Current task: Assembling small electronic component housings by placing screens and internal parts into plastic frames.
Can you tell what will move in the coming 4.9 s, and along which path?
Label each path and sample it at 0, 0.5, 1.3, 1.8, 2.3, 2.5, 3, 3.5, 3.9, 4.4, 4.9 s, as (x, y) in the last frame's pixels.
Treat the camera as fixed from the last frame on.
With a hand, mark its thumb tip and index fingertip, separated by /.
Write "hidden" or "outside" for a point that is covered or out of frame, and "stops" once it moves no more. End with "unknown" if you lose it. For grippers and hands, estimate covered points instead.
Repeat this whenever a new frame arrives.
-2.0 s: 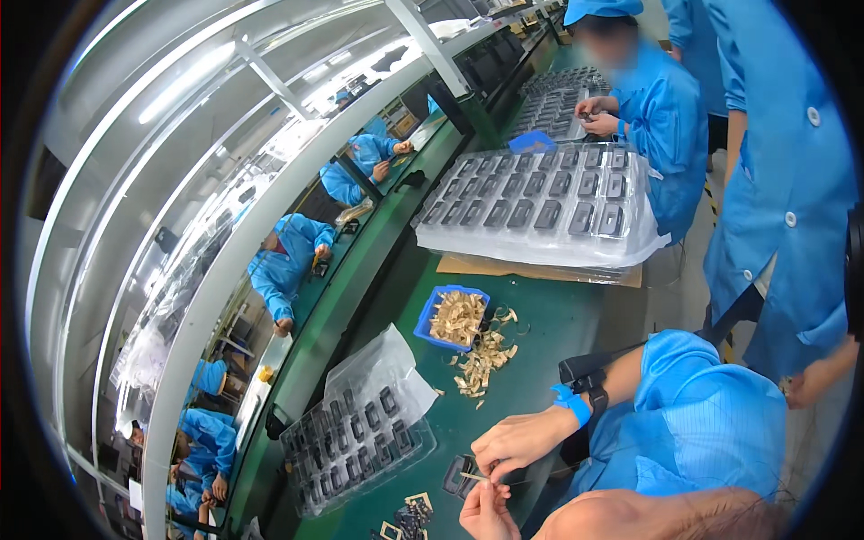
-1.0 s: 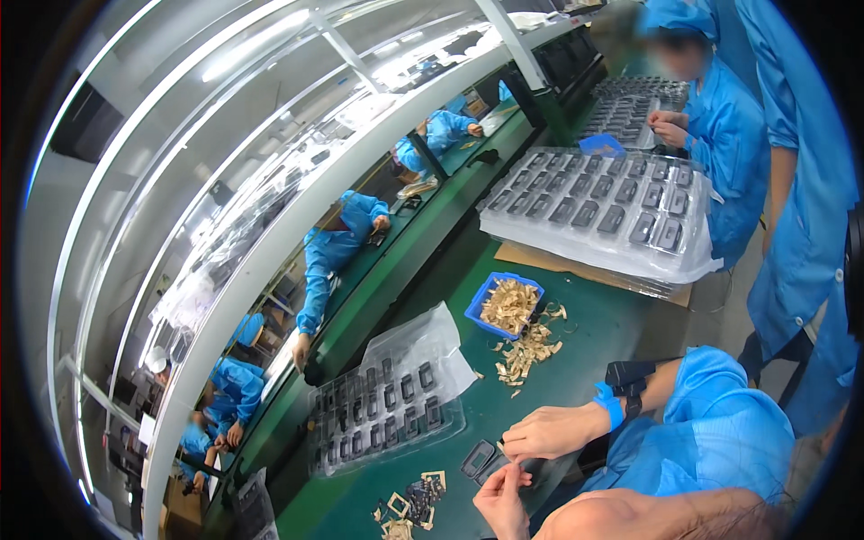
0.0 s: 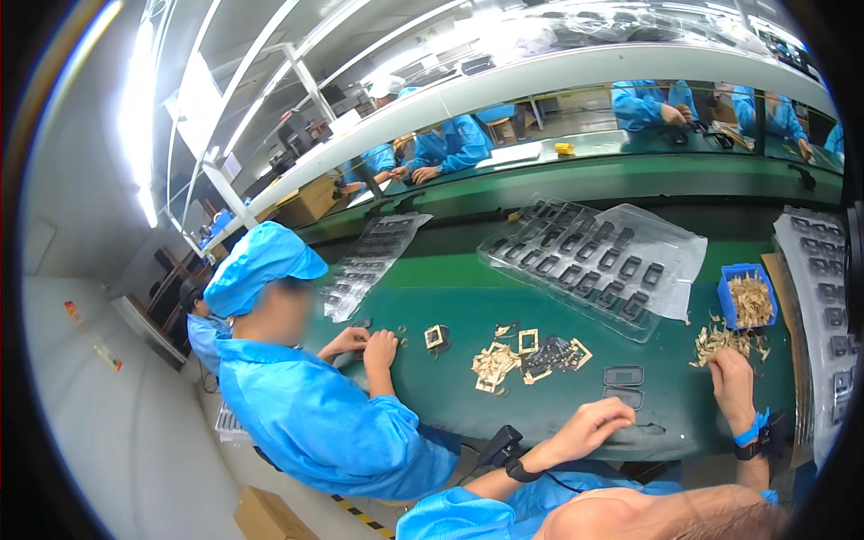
dark plastic housing with window: (622, 398) (622, 398) (622, 398) (622, 398) (622, 398) (622, 398) (622, 398) (619, 402) (628, 427) stops
thin black adhesive faceplate: (648, 427) (651, 472) (645, 451) (645, 470) (649, 487) (651, 492) (637, 503) (657, 432) (653, 437) (630, 439) (630, 437)
left hand: (625, 422)/(629, 418) (626, 459)/(642, 459) (622, 430)/(638, 429) (616, 442)/(643, 444) (625, 469)/(642, 468) (629, 476)/(645, 475) (624, 482)/(640, 479) (600, 419)/(602, 412) (609, 451)/(609, 423) (613, 457)/(609, 430) (613, 458)/(616, 439)
right hand: (714, 367)/(712, 360) (644, 459)/(642, 452) unknown

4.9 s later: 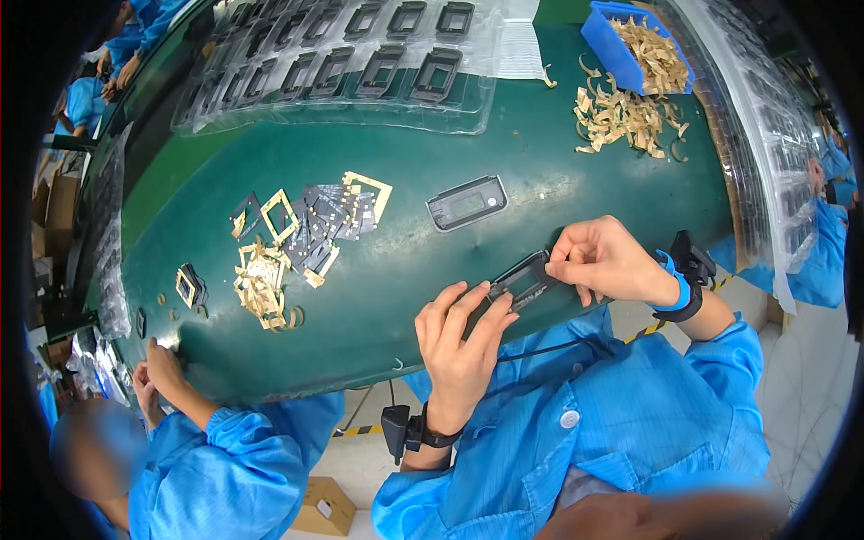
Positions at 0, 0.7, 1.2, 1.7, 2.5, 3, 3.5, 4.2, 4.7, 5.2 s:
left hand: (510, 318)/(504, 297) (510, 319)/(513, 293) (510, 318)/(513, 293) (508, 316)/(510, 290) (506, 320)/(508, 301) (505, 320)/(513, 299) (508, 319)/(510, 297) (506, 318)/(513, 299) (507, 316)/(510, 300) (534, 301)/(529, 266)
right hand: (550, 270)/(556, 275) (550, 272)/(556, 275) (551, 272)/(557, 275) (549, 271)/(558, 275) (548, 271)/(558, 277) (549, 271)/(557, 275) (548, 269)/(555, 272) (554, 293)/(534, 246) (552, 297)/(529, 257) (550, 297)/(524, 256)

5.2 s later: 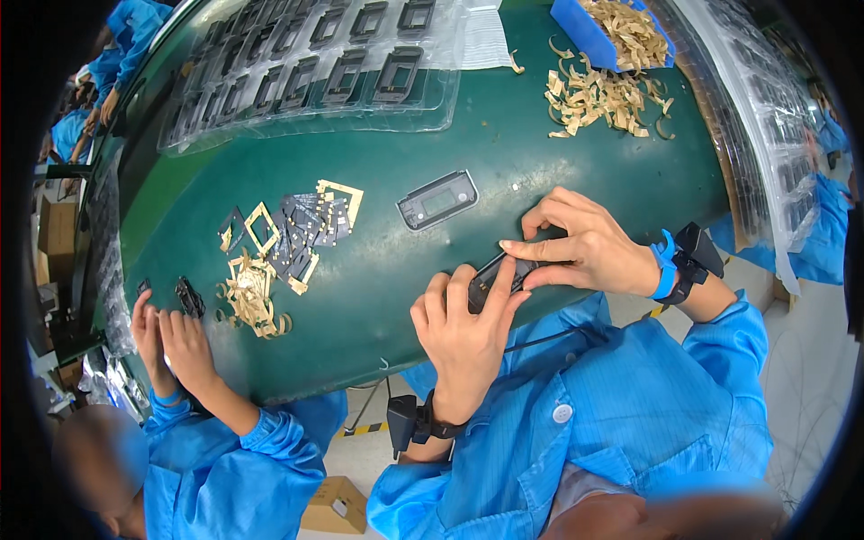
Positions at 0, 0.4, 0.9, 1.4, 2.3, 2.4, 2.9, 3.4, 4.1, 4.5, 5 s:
dark plastic housing with window: (499, 277) (498, 276) (502, 273) (497, 278) (479, 270) (482, 266) (487, 269) (494, 272) stops
black plastic frame: hidden hidden hidden hidden hidden hidden (707, 180) (501, 108) (131, 150) (186, 83) hidden
black plastic frame: hidden hidden hidden hidden hidden hidden (714, 167) (513, 115) (195, 2) (227, 48) (220, 64)
left hand: (520, 294)/(511, 259) (509, 293)/(506, 255) (501, 316)/(521, 273) (504, 307)/(503, 277) (478, 298)/(470, 291) (481, 293)/(474, 284) (713, 175)/(698, 174) (502, 91)/(515, 99) (131, 141)/(142, 135) (175, 87)/(175, 83) (194, 88)/(190, 85)
right hand: (535, 289)/(503, 250) (534, 287)/(504, 249) (534, 288)/(506, 252) (540, 289)/(511, 249) (516, 292)/(527, 276) (535, 279)/(547, 260) (589, 216)/(601, 165) (598, 183)/(590, 167) outside (227, 35)/(224, 29) (218, 43)/(221, 32)

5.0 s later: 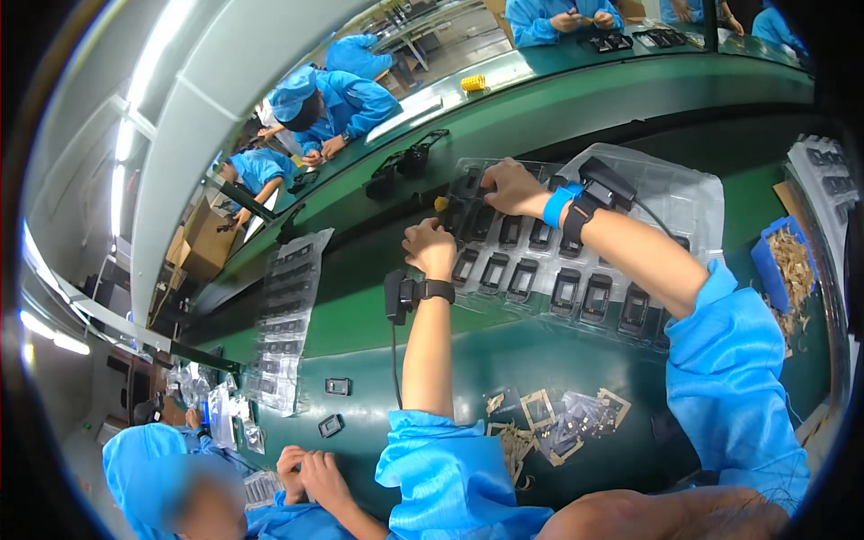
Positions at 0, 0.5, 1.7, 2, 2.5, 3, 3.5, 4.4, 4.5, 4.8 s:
right hand: (484, 197)/(483, 185) (731, 470)/(749, 456) (732, 418)/(730, 413) (728, 417)/(727, 414) (729, 416)/(730, 413) (727, 418)/(727, 414) (703, 446)/(703, 434) (701, 461)/(696, 450) stops

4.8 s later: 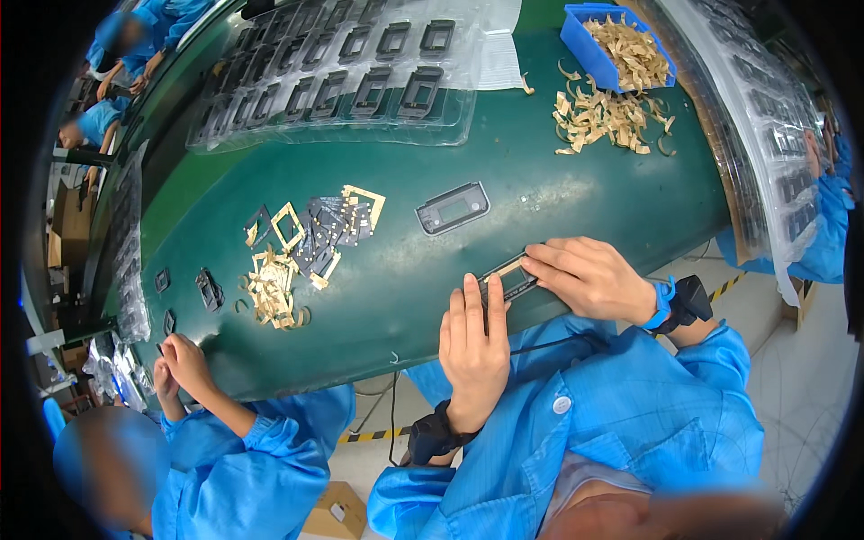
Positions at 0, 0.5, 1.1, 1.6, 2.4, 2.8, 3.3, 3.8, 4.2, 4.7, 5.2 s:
left hand: (501, 303)/(493, 275) (501, 302)/(491, 275) (512, 309)/(501, 286) (513, 308)/(503, 289) (502, 293)/(487, 271) (507, 279)/(498, 268) (507, 270)/(498, 268) (505, 272)/(499, 270) (497, 275)/(490, 273) (492, 295)/(490, 280) (493, 298)/(488, 283)
right hand: (543, 284)/(525, 263) (545, 282)/(526, 258) (513, 282)/(504, 274) (516, 283)/(497, 276) (545, 256)/(540, 240) (521, 268)/(526, 260) (520, 266)/(525, 258) (520, 267)/(526, 257) (528, 261)/(534, 253) (519, 273)/(531, 258) (524, 271)/(534, 257)

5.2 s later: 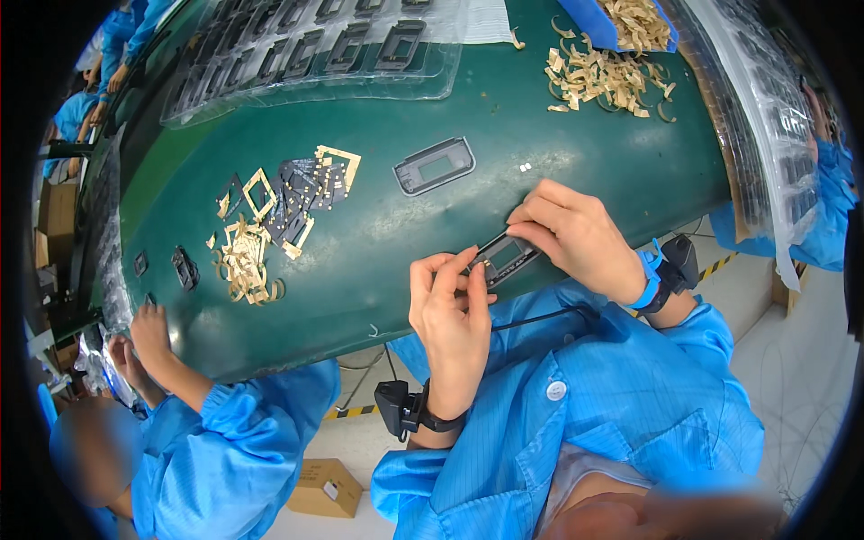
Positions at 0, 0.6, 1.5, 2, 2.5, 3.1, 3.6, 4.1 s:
dark plastic housing with window: (505, 256) (507, 252) (509, 241) (539, 222) (553, 221) (555, 225) (519, 241) (503, 252)
thin black adhesive faceplate: (505, 256) (507, 252) (509, 241) hidden hidden hidden (519, 241) (503, 252)
left hand: (480, 267)/(473, 250) (505, 274)/(494, 238) (511, 265)/(497, 222) (530, 242)/(516, 216) (537, 247)/(521, 221) (540, 251)/(524, 228) (506, 278)/(502, 231) (507, 280)/(486, 218)
right hand: (513, 238)/(524, 222) (529, 265)/(514, 232) (528, 261)/(514, 222) (549, 235)/(549, 208) (562, 235)/(555, 210) (567, 243)/(555, 212) (543, 249)/(516, 219) (527, 268)/(514, 254)

